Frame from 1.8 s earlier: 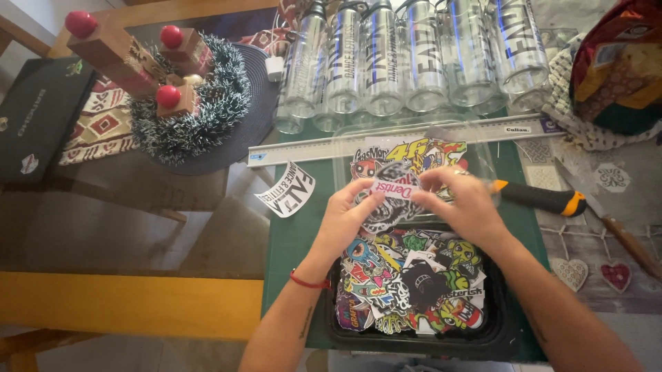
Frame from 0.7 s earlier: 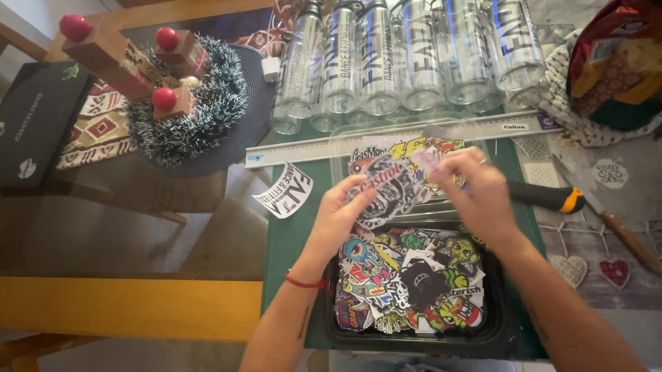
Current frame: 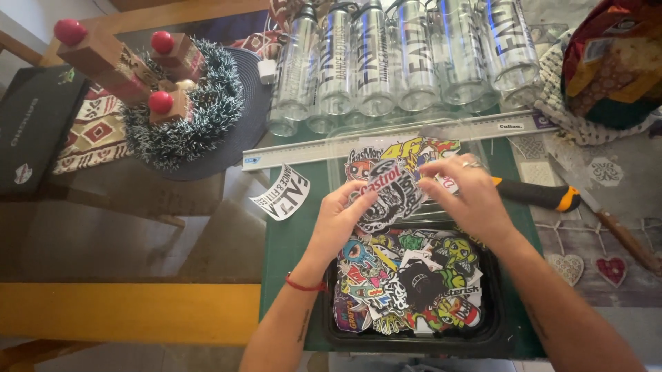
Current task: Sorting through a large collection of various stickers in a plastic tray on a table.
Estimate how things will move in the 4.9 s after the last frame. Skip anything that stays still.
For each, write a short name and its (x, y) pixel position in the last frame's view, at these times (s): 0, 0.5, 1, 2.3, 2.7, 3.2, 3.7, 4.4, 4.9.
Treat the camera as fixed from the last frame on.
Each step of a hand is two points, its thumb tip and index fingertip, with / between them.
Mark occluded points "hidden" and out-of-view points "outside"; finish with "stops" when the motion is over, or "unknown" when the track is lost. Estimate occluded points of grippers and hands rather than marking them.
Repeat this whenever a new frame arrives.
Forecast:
black and white Gas Monkey sticker: (389, 202) (395, 188) (413, 168) (389, 194) (397, 183) (399, 164) (371, 164) (365, 167) (365, 167)
red and white Castrol sticker: (380, 180) (366, 175) (362, 183) hidden hidden hidden (351, 193) stops
left hand: (374, 198)/(376, 194) (358, 187)/(368, 184) (348, 180)/(355, 175) (381, 208)/(374, 187) (373, 193)/(374, 172) (357, 182)/(359, 165) (336, 176)/(339, 159) (347, 182)/(355, 171) (354, 183)/(361, 172)
right hand: (421, 184)/(421, 172) (426, 183)/(423, 183) (449, 167)/(449, 159) (422, 190)/(420, 177) (428, 184)/(426, 183) (436, 173)/(429, 163) (406, 178)/(411, 161) (425, 272)/(417, 249) (431, 285)/(403, 249)

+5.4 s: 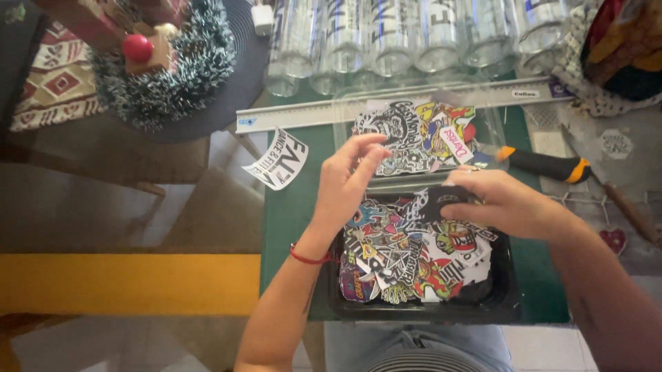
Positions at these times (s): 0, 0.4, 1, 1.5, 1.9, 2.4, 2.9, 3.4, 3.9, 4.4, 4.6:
black silhouette sticker: (446, 202) (463, 174) (402, 142) (376, 139) (374, 137) (380, 142) (359, 130) (339, 124) (356, 130) stops
red and yellow Duff cartoon sticker: hidden hidden (410, 188) (394, 179) (390, 177) (409, 172) (395, 155) (418, 122) hidden hidden hidden
green cartoon sticker: hidden hidden hidden (410, 152) (406, 150) (411, 136) (384, 121) (363, 115) (384, 125) (383, 120) (382, 120)
black and white graffiti lettering sticker: (418, 209) (435, 180) (373, 140) (350, 138) (349, 138) (354, 145) (333, 135) (314, 131) (332, 135) (324, 132) (327, 133)
black shark logo sticker: hidden (411, 201) (355, 163) (335, 157) (332, 157) (335, 158) (319, 155) (305, 153) (317, 155) (310, 153) (311, 154)
left hand: (380, 151)/(386, 141) (396, 169)/(418, 175) (390, 170)/(393, 157) (366, 153)/(370, 150) (361, 152)/(363, 148) (373, 161)/(376, 161) (355, 150)/(355, 151) (339, 142)/(339, 144) (354, 150)/(354, 148) stops
right hand: (446, 213)/(445, 210) (457, 187)/(441, 184) (396, 161)/(393, 135) (410, 131)/(405, 123) (409, 149)/(411, 145) (416, 129)/(414, 126) (406, 160)/(410, 155) (429, 136)/(435, 144) (400, 147)/(402, 146) (414, 153)/(413, 153) (410, 140)/(411, 143)

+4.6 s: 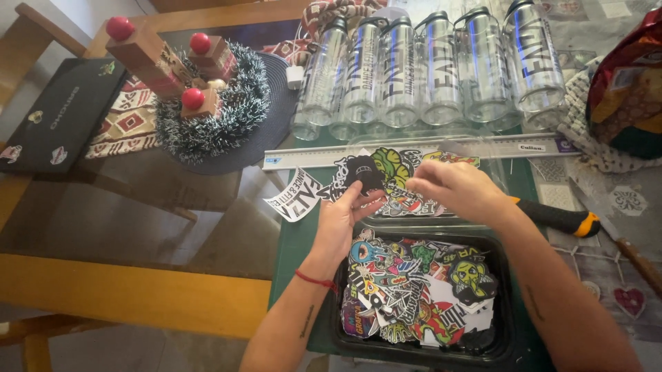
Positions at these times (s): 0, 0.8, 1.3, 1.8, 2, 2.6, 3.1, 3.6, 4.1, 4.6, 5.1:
black silhouette sticker: (363, 173) (344, 167) (358, 170) (362, 171) (386, 184) (399, 194) (396, 194) (400, 204) (430, 168) (426, 195) (426, 195)
green cartoon sticker: (389, 166) (393, 190) stops
black and white graffiti lettering sticker: (340, 175) (322, 173) (335, 174) (339, 175) (363, 180) (383, 179) (379, 175) (385, 176) (373, 177) (379, 182) (381, 181)
black shark logo sticker: (326, 192) (311, 192) (323, 192) (328, 192) (348, 196) (355, 198) (350, 193) (355, 196) (334, 189) (340, 191) (343, 192)
left hand: (362, 190)/(364, 189) (343, 178)/(350, 176) (356, 187)/(357, 179) (358, 191)/(362, 184) (381, 192)/(382, 183) (385, 193)/(392, 186) (376, 191)/(387, 188) (380, 194)/(390, 197) (362, 181)/(370, 178) (363, 193)/(369, 191) (371, 189)/(380, 186)
right hand: (414, 186)/(417, 188) (419, 176)/(415, 180) (413, 193)/(415, 197) (430, 185)/(438, 176) (414, 183)/(416, 173) (406, 195)/(417, 191) (407, 192)/(401, 164) (412, 197)/(412, 181) (446, 166)/(442, 151) (429, 172)/(426, 164) (424, 171)/(423, 170)

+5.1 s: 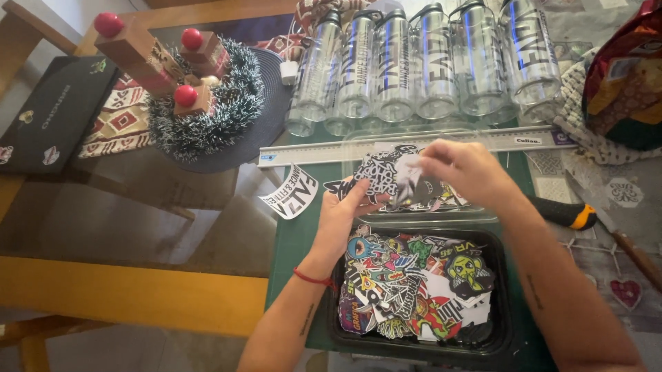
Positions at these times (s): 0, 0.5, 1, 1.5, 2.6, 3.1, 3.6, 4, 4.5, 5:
small white label sticker: (408, 174) (416, 168) hidden hidden (407, 173) (416, 180) (410, 172) (416, 173) (424, 177) hidden
black and white graffiti lettering sticker: (378, 176) (379, 174) (383, 178) (385, 179) (393, 189) (402, 198) (393, 188) (391, 186) (388, 180) (411, 161)
black shark logo sticker: (339, 188) (340, 187) (345, 189) (346, 188) (353, 195) (363, 200) (356, 195) (354, 194) (349, 189) (350, 188)
left hand: (368, 184)/(376, 181) (360, 192)/(367, 187) (368, 192)/(375, 188) (367, 192)/(375, 189) (383, 193)/(391, 189) (390, 199)/(395, 200) (373, 200)/(379, 202) (382, 193)/(390, 189) (372, 193)/(379, 190) (364, 177)/(379, 173)
right hand: (420, 165)/(420, 164) (433, 159)/(428, 164) (428, 198)/(430, 182) (436, 206)/(436, 194) (414, 175)/(414, 189) (420, 168)/(420, 176) (435, 148)/(438, 149) (417, 167)/(417, 171) (423, 152)/(427, 150) (426, 162)/(425, 159)

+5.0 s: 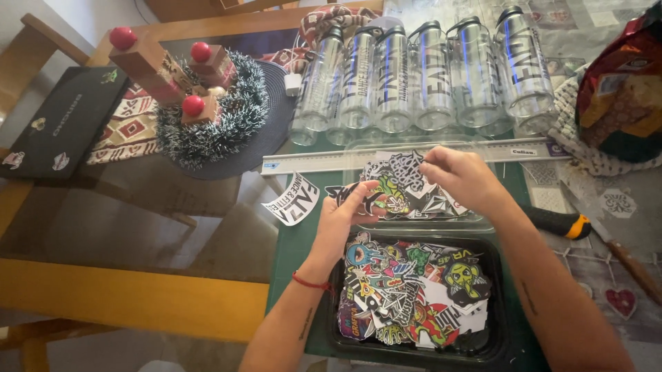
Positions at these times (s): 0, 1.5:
right hand: (423, 171)/(423, 169) (393, 277)/(372, 252)

